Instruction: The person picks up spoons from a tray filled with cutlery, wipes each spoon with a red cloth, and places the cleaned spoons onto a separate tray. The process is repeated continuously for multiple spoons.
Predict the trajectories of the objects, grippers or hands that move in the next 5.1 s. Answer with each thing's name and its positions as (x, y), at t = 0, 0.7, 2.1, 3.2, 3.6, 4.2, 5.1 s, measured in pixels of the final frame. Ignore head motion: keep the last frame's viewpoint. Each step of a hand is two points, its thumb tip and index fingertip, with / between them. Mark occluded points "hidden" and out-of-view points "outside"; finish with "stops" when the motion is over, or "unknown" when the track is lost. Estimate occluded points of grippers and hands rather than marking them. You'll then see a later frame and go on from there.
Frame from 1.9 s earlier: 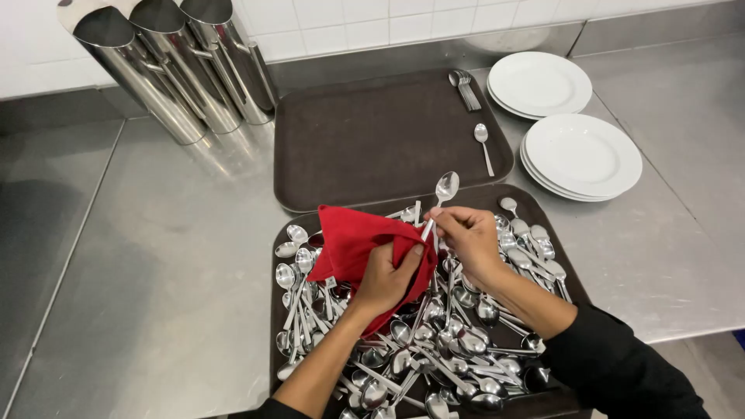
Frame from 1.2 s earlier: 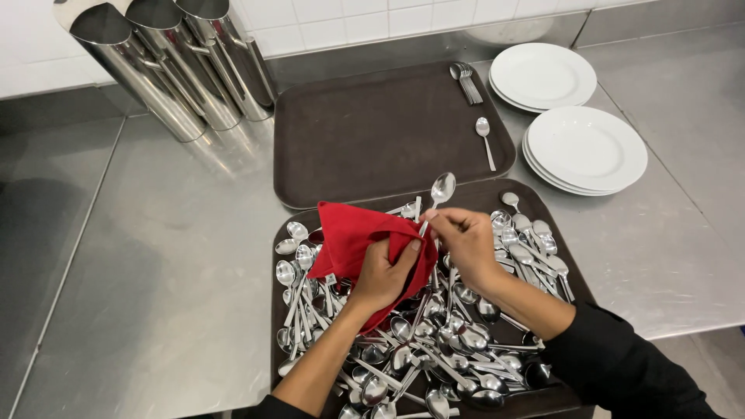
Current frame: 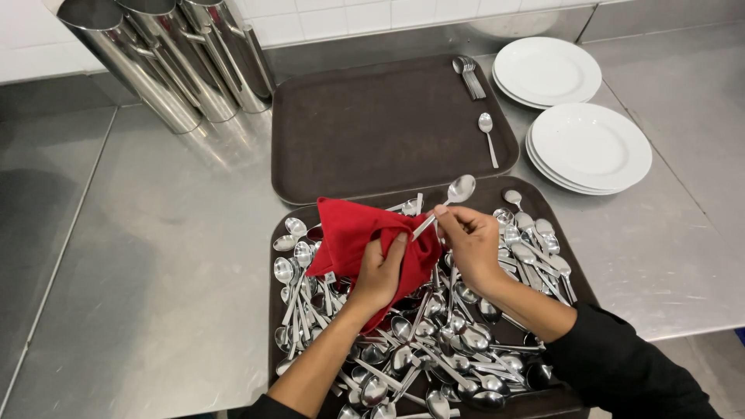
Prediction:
small steel spoon: (445, 207) (527, 134) (481, 140) (467, 82) (462, 76) (462, 78) hidden
small steel spoon: (489, 139) (489, 139) (489, 139) (459, 68) (456, 60) (455, 62) hidden
left hand: (407, 235)/(404, 270) (429, 245)/(410, 271) (432, 248)/(412, 274) (441, 270)/(424, 276) (439, 272)/(423, 276) (438, 271)/(422, 279) (390, 228)/(382, 242)
right hand: (433, 208)/(426, 215) (524, 134)/(524, 139) (479, 141)/(483, 140) (464, 82)/(467, 77) (467, 80)/(470, 77) (462, 78)/(464, 79) (480, 137)/(480, 140)

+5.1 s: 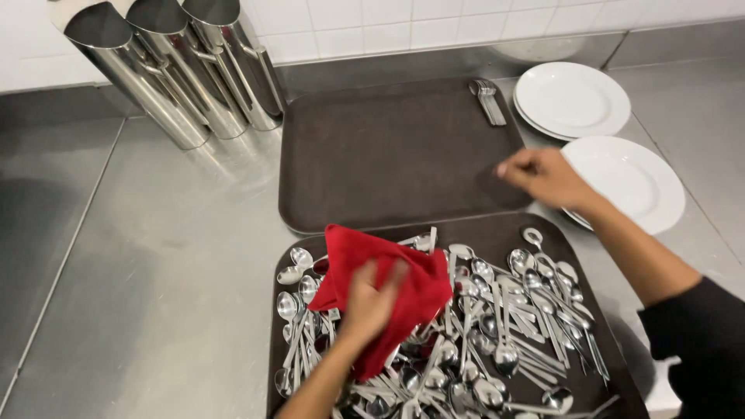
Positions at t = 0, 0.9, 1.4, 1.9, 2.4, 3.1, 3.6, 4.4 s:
red cloth: (380, 282) (360, 266) (373, 274) (380, 284) stops
small steel spoon: hidden hidden (492, 285) (425, 275) (422, 276) (415, 292) (418, 291) (423, 292)
left hand: (399, 266)/(390, 277) (380, 267)/(382, 262) (377, 261)/(379, 246) (407, 270)/(400, 280) (398, 268)/(410, 272) (390, 262)/(380, 271) (387, 263)/(380, 266) (416, 277)/(404, 282)
right hand: (499, 170)/(498, 171) (461, 283)/(460, 272) (479, 294)/(499, 300) (418, 277)/(420, 272) (442, 284)/(440, 303) (428, 314)/(437, 339) (432, 305)/(448, 333) (436, 302)/(454, 328)

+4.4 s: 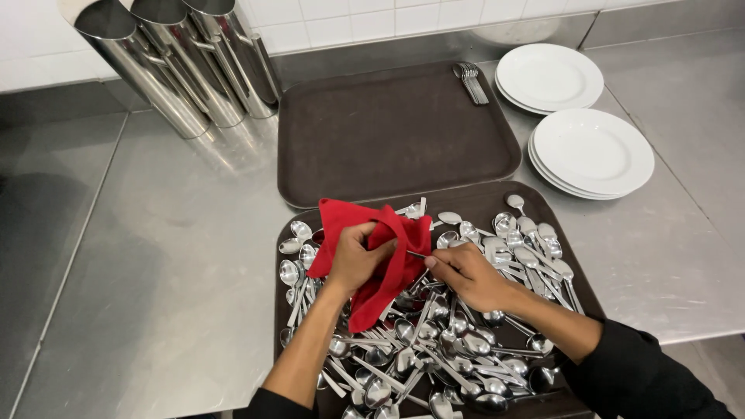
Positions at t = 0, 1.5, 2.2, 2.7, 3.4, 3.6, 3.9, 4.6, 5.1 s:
left hand: (409, 241)/(398, 246) (412, 238)/(405, 238) (383, 230)/(378, 243) (388, 234)/(379, 243) (388, 226)/(379, 239) (406, 233)/(399, 248) (382, 226)/(375, 243) (399, 232)/(399, 241) (401, 238)/(398, 249)

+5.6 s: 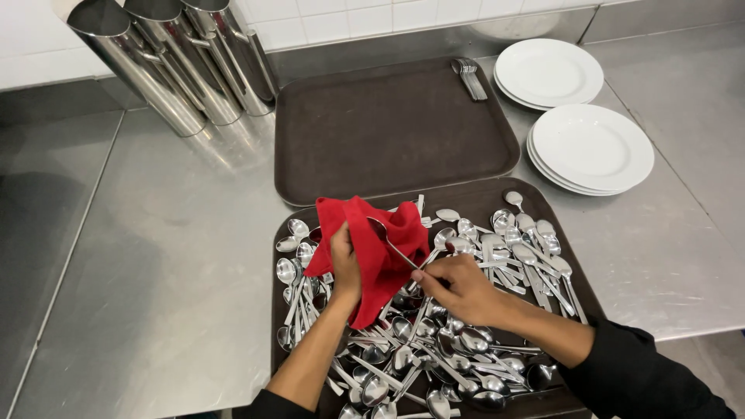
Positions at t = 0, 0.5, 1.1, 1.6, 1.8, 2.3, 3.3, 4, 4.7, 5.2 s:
small steel spoon: (396, 249) (403, 245) (416, 230) (407, 243) (408, 236) (405, 247) (463, 220) (469, 214) (484, 174) (497, 137)
left hand: (371, 228)/(373, 239) (402, 230)/(397, 248) (436, 249)/(424, 258) (399, 230)/(395, 242) (428, 243)/(419, 254) (401, 235)/(399, 239) (451, 263)/(436, 286) (447, 263)/(438, 286) (353, 216)/(358, 226) (362, 220)/(366, 232)
right hand: (419, 277)/(429, 299) (416, 277)/(430, 297) (430, 267)/(441, 290) (422, 271)/(438, 293) (426, 272)/(441, 295) (422, 279)/(435, 298) (459, 220)/(448, 222) (466, 209)/(460, 217) (480, 171)/(477, 178) (492, 132)/(494, 137)

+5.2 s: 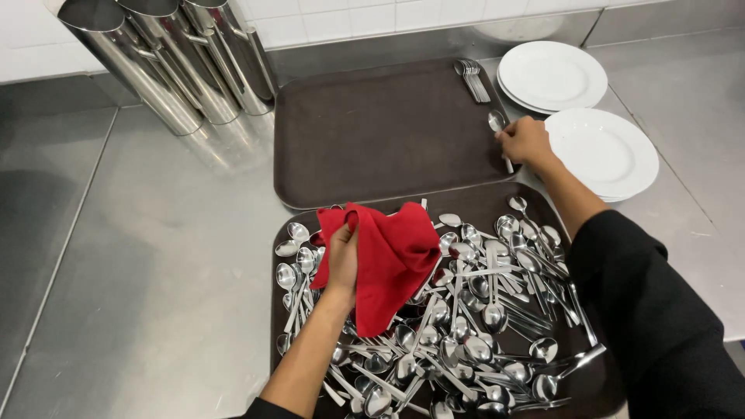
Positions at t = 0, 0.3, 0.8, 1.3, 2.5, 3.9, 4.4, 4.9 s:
red cloth: (385, 258) (384, 259) (364, 248) (376, 252) stops
small steel spoon: hidden hidden (471, 237) (472, 214) (405, 251) (412, 252) stops
left hand: (364, 224)/(369, 236) (362, 224)/(368, 235) (342, 218)/(354, 213) (346, 221)/(357, 203) (381, 234)/(375, 258) (391, 233)/(391, 245) (372, 223)/(359, 249) (378, 230)/(365, 245)
right hand: (497, 134)/(498, 140) (494, 133)/(504, 133) (468, 239)/(468, 230) (465, 207)/(463, 203) (426, 266)/(422, 270) (432, 266)/(434, 282) (425, 257)/(433, 276) (423, 263)/(437, 281)

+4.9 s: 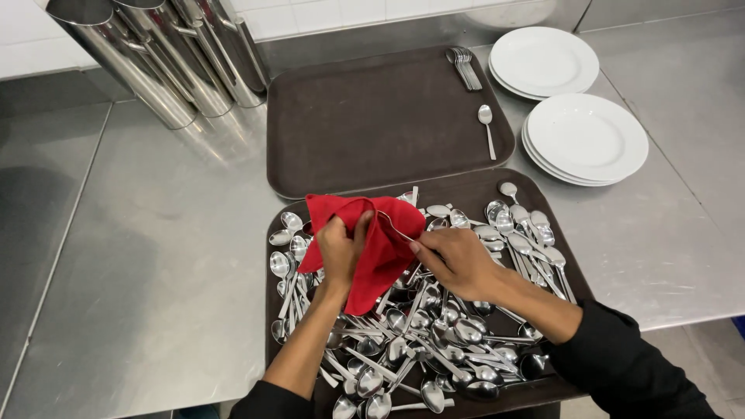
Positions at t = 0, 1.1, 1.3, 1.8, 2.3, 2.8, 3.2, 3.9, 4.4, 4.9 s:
small steel spoon: (400, 233) (405, 232) (408, 242) (411, 241) (405, 241) (408, 237) (403, 240) (401, 238) (403, 234) (385, 232)
left hand: (370, 216)/(357, 232) (374, 221)/(372, 226) (400, 229)/(396, 235) (402, 235)/(401, 236) (393, 234)/(393, 231) (404, 232)/(400, 240) (389, 226)/(390, 232) (377, 217)/(374, 217) (370, 218)/(371, 232) (345, 213)/(337, 237)
right hand: (413, 247)/(427, 264) (419, 247)/(435, 261) (417, 251)/(435, 266) (423, 247)/(439, 262) (419, 249)/(434, 262) (422, 249)/(432, 258) (417, 251)/(429, 264) (415, 249)/(432, 268) (419, 244)/(434, 263) (413, 250)/(432, 279)

